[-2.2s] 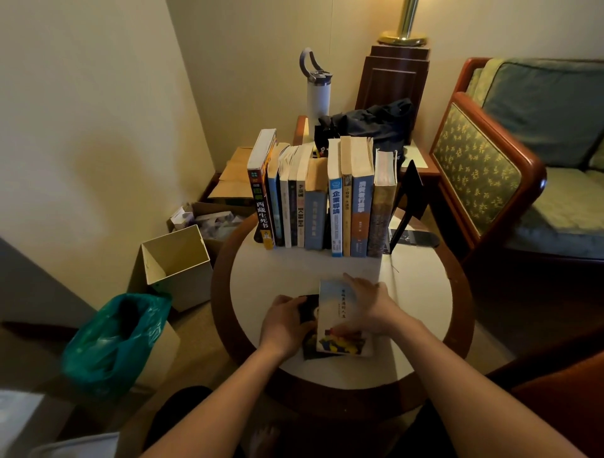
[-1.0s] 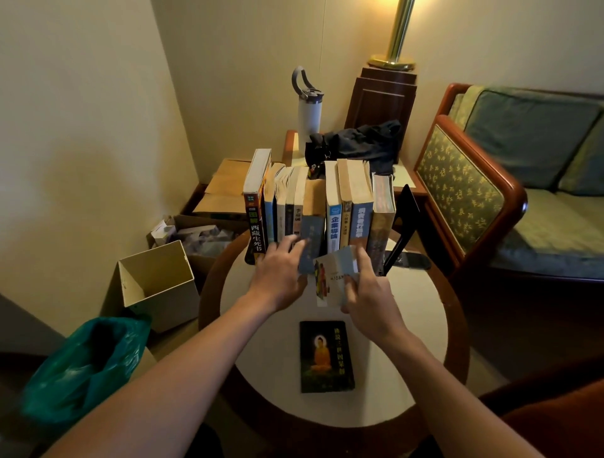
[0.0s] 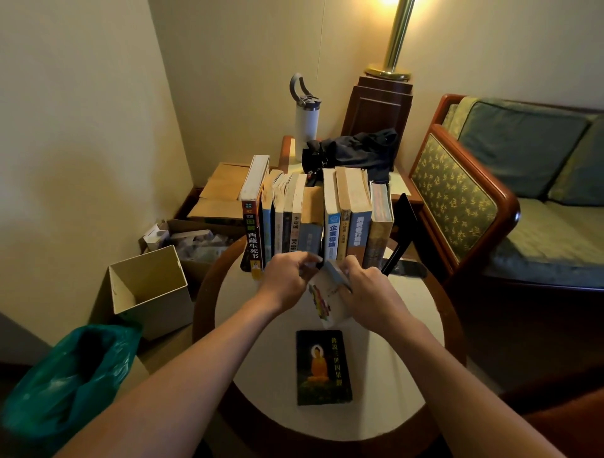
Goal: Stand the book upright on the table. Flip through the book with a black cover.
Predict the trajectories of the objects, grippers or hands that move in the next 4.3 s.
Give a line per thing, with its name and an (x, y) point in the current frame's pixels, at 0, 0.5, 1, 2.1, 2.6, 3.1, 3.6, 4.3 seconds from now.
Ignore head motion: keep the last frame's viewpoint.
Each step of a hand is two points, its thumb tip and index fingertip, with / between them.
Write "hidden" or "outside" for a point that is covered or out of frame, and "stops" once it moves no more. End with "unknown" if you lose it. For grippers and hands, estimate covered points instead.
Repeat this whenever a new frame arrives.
thin book with light blue cover: (329, 295) (325, 280) (322, 286) (321, 277) (313, 253) (313, 263) stops
black book with Buddha cover: (323, 366) (323, 366) (323, 366) (323, 366) (323, 366) (323, 366) (323, 366) (337, 372)
left hand: (314, 267)/(320, 259) (290, 259)/(313, 220) (278, 257)/(305, 218) (314, 272)/(304, 217) (297, 271)/(303, 217) (283, 267)/(303, 219) (291, 270)/(304, 219) (292, 271)/(306, 218)
right hand: (338, 279)/(342, 273) (333, 269)/(340, 263) (327, 285)/(335, 272) (330, 267)/(340, 243) (310, 242)/(319, 229) (317, 262)/(323, 242) (307, 326)/(312, 300) (332, 361)/(336, 333)

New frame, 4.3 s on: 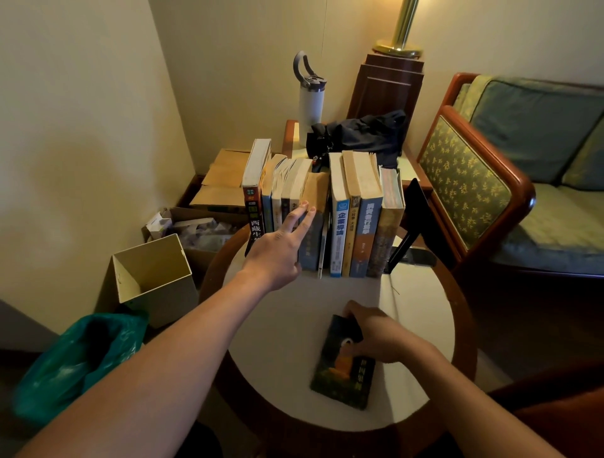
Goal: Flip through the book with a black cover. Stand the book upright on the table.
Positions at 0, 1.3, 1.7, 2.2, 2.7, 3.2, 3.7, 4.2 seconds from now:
black book with Buddha cover: (345, 363) (360, 312) (340, 277) (326, 268) (323, 244) stops
left hand: (299, 260)/(313, 206) (298, 262)/(313, 205) (309, 265)/(310, 206) (322, 256)/(310, 205) (309, 262)/(307, 206) (305, 260)/(309, 206) (295, 242)/(303, 199) (305, 244)/(305, 201)
right hand: (340, 352)/(343, 323) (365, 303)/(366, 274) (349, 277)/(352, 245) (338, 273)/(342, 243) (318, 258)/(329, 220) (328, 264)/(331, 240) (336, 261)/(333, 235) (338, 259)/(337, 233)

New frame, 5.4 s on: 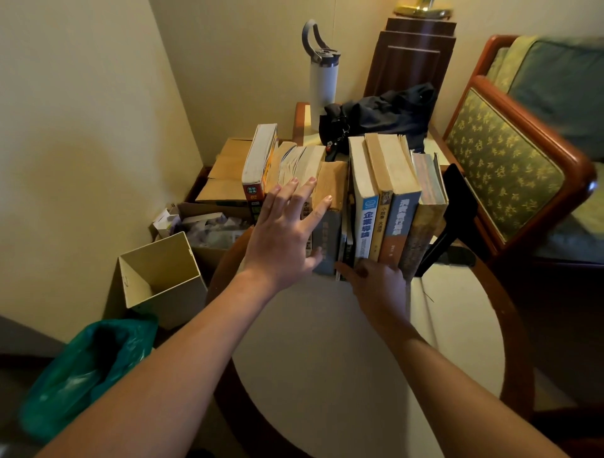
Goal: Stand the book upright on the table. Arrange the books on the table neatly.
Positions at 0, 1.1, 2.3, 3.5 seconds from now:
left hand: (321, 246)/(321, 197) (320, 247)/(321, 197) (315, 247)/(319, 196) (296, 248)/(312, 194)
right hand: (342, 266)/(351, 268) (387, 265)/(346, 273) (352, 302)/(340, 262) (391, 282)/(371, 236)

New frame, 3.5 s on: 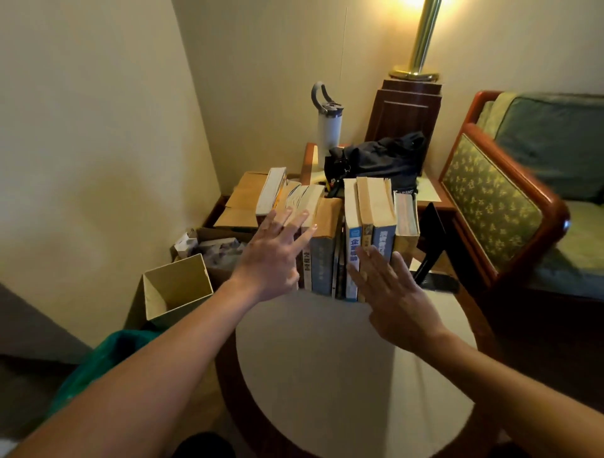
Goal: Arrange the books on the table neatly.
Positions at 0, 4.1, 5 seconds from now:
left hand: (296, 267)/(310, 225) (310, 240)/(268, 229) (313, 238)/(273, 227)
right hand: (374, 299)/(356, 259) (274, 198)/(269, 153) (273, 194)/(269, 166)

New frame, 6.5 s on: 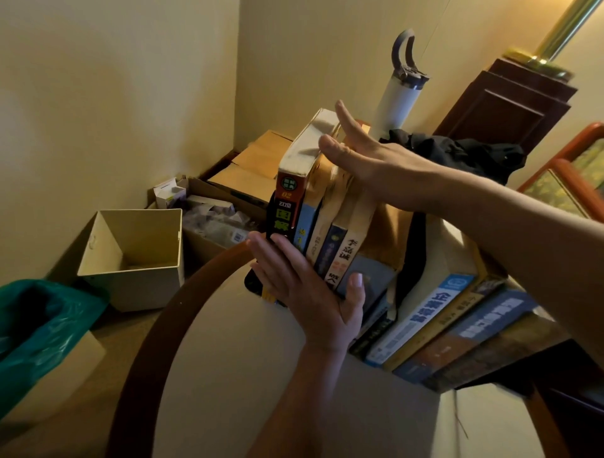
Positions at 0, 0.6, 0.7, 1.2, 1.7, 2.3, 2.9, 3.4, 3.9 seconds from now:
left hand: (351, 263)/(275, 234) (382, 277)/(297, 241) (381, 275)/(295, 244) (377, 282)/(303, 252) (368, 277)/(301, 252) (382, 280)/(308, 247) (494, 312)/(397, 253) (496, 315)/(437, 262) (506, 331)/(443, 275)
right hand: (323, 139)/(335, 97) (356, 169)/(369, 117) (369, 179)/(379, 129) (366, 181)/(376, 136) (363, 177)/(372, 134) (362, 181)/(371, 137) (482, 213)/(461, 170) (472, 206)/(456, 166) (502, 196)/(477, 171)

